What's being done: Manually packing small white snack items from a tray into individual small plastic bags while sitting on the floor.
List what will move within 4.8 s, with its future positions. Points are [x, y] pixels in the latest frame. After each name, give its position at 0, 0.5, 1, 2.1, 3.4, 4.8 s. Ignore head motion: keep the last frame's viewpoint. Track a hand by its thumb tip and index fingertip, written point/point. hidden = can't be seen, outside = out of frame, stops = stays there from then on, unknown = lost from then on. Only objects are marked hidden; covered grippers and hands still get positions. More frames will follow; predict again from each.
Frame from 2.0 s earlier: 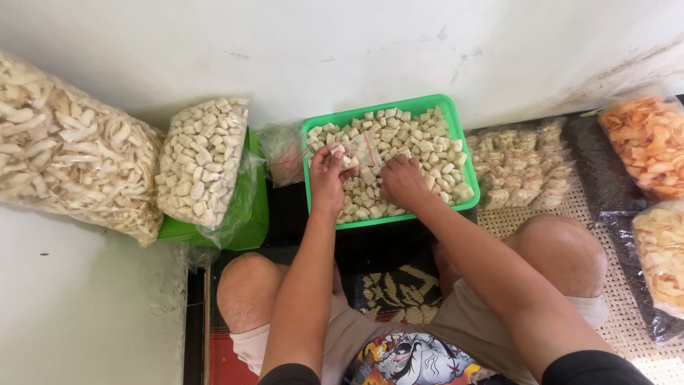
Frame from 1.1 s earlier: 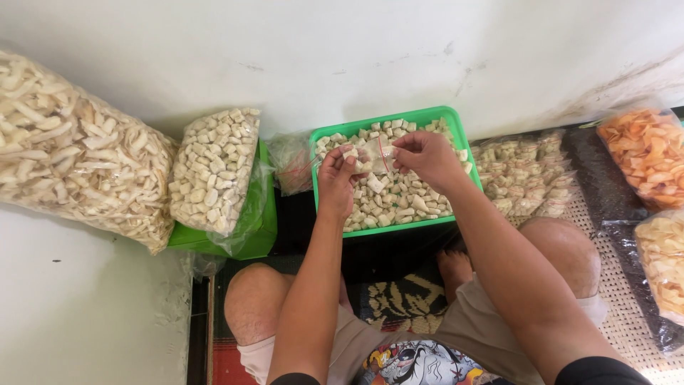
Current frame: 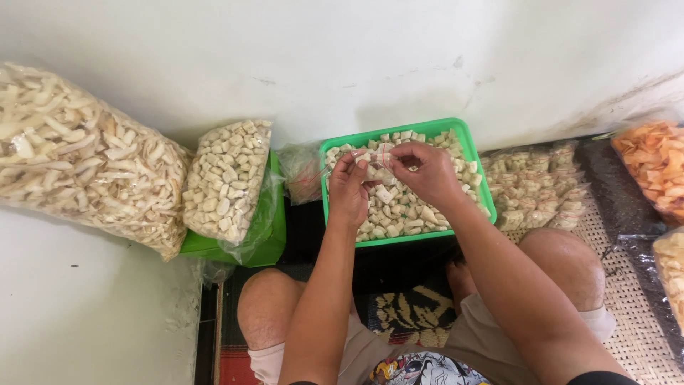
left hand: [362, 162]/[359, 154] [363, 162]/[358, 155] [364, 161]/[362, 153] [384, 172]/[374, 154] [373, 167]/[376, 152] [377, 173]/[370, 161]
right hand: [390, 164]/[392, 153] [385, 166]/[389, 158] [392, 169]/[391, 159] [393, 174]/[394, 169] [400, 172]/[394, 166] [420, 216]/[415, 212]

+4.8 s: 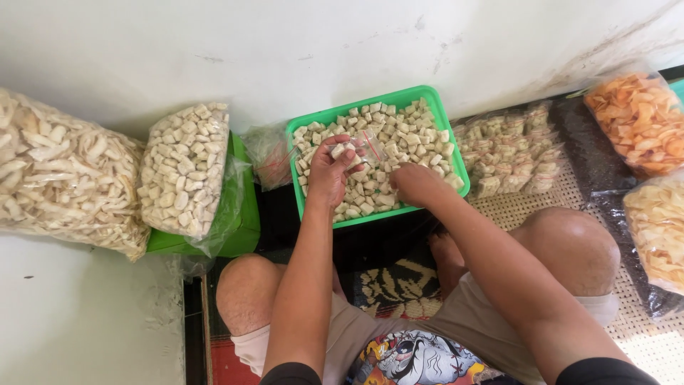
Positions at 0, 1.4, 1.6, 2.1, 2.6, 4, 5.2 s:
small white snack piece: hidden [380, 136] [378, 145] [372, 152] [368, 157] hidden hidden
left hand: [352, 151]/[344, 139] [336, 140]/[342, 137] [339, 140]/[345, 138] [341, 139]/[353, 135] [341, 138]/[355, 135] [334, 139]/[355, 129] [357, 160]/[357, 131]
right hand: [401, 192]/[396, 188] [385, 148]/[389, 130] [384, 155]/[387, 139] [382, 158]/[386, 145] [382, 165]/[383, 156] [377, 156]/[378, 150] [388, 154]/[373, 161]

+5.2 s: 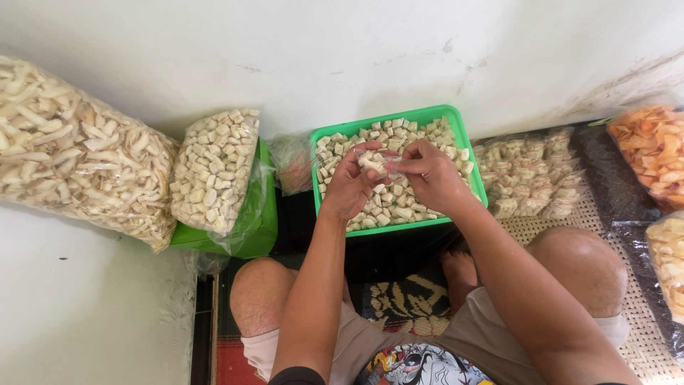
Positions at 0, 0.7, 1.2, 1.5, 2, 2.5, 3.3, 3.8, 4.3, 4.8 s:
left hand: [376, 170]/[377, 144] [372, 167]/[370, 141] [383, 167]/[370, 138] [382, 166]/[373, 141] [385, 174]/[368, 135] [387, 181]/[376, 141] [387, 175]/[383, 157] [385, 174]/[380, 155] [370, 165]/[365, 153] [377, 172]/[370, 161]
right hand: [406, 167]/[391, 172] [388, 170]/[395, 170] [398, 162]/[385, 166] [396, 160]/[394, 156] [395, 174]/[394, 167] [407, 173]/[391, 182] [393, 172]/[387, 161] [407, 167]/[389, 175] [429, 156]/[414, 154] [431, 201]/[427, 199]

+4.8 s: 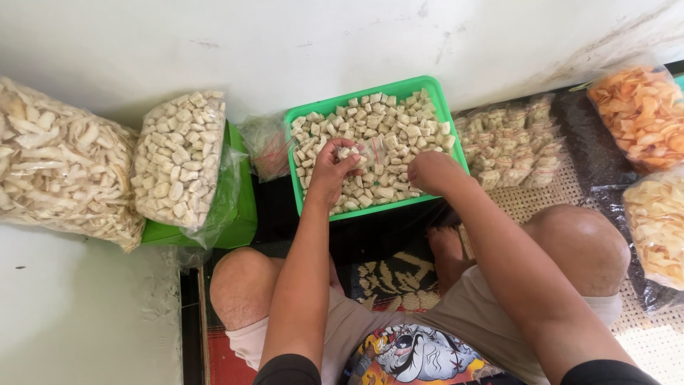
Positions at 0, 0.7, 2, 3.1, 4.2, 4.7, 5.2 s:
small clear zip bag with red stripe: [359, 152] [363, 150] [354, 152] [330, 153] stops
left hand: [359, 156]/[352, 145] [362, 154]/[350, 139] [350, 155]/[340, 142] [324, 158]/[313, 146] [315, 156]/[307, 145] stops
right hand: [417, 182]/[412, 181] [414, 187]/[411, 191] [409, 185]/[411, 188] [362, 183]/[363, 178] [367, 170]/[365, 176] [363, 180]/[362, 176] [360, 183]/[360, 176]

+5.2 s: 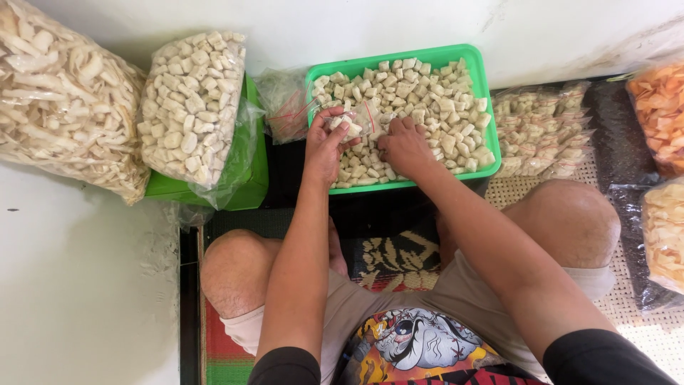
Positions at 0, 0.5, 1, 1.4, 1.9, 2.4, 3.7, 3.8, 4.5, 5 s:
small clear zip bag with red stripe: [357, 122] [360, 123] [371, 127] [375, 130] [378, 133] stops
left hand: [346, 124]/[338, 110] [348, 128]/[340, 111] [363, 137]/[356, 113] [372, 139]/[366, 113] [374, 136]/[372, 112] [372, 134]/[372, 113] [376, 140]/[374, 116] [377, 139]/[374, 115] [385, 145]/[381, 116] [381, 140]/[378, 115]
right hand: [383, 157]/[383, 150] [400, 144]/[402, 139] [401, 133]/[401, 124] [391, 134]/[396, 122] [391, 135]/[390, 126] [390, 128]/[395, 127] [399, 131]/[389, 132] [396, 137]/[390, 131] [393, 141]/[394, 133] [392, 135]/[389, 127]

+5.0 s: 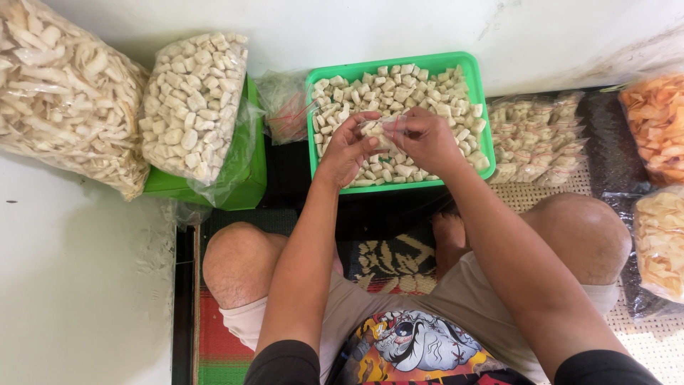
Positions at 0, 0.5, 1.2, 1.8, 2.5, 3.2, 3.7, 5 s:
small clear zip bag with red stripe: [379, 130] [376, 131] [353, 125] [358, 125] [385, 127] [384, 131] [385, 135] [384, 138]
left hand: [379, 140]/[376, 115] [372, 133]/[372, 115] [345, 127]/[339, 113] [349, 126]/[341, 110] [378, 130]/[369, 113] [385, 137]/[381, 119] [384, 135]/[383, 121] [384, 144]/[386, 122]
right hand: [389, 135]/[386, 127] [399, 134]/[384, 139] [386, 153]/[385, 152] [392, 141]/[395, 140] [404, 128]/[404, 116] [397, 132]/[393, 126] [398, 126]/[400, 125] [393, 143]/[392, 135]

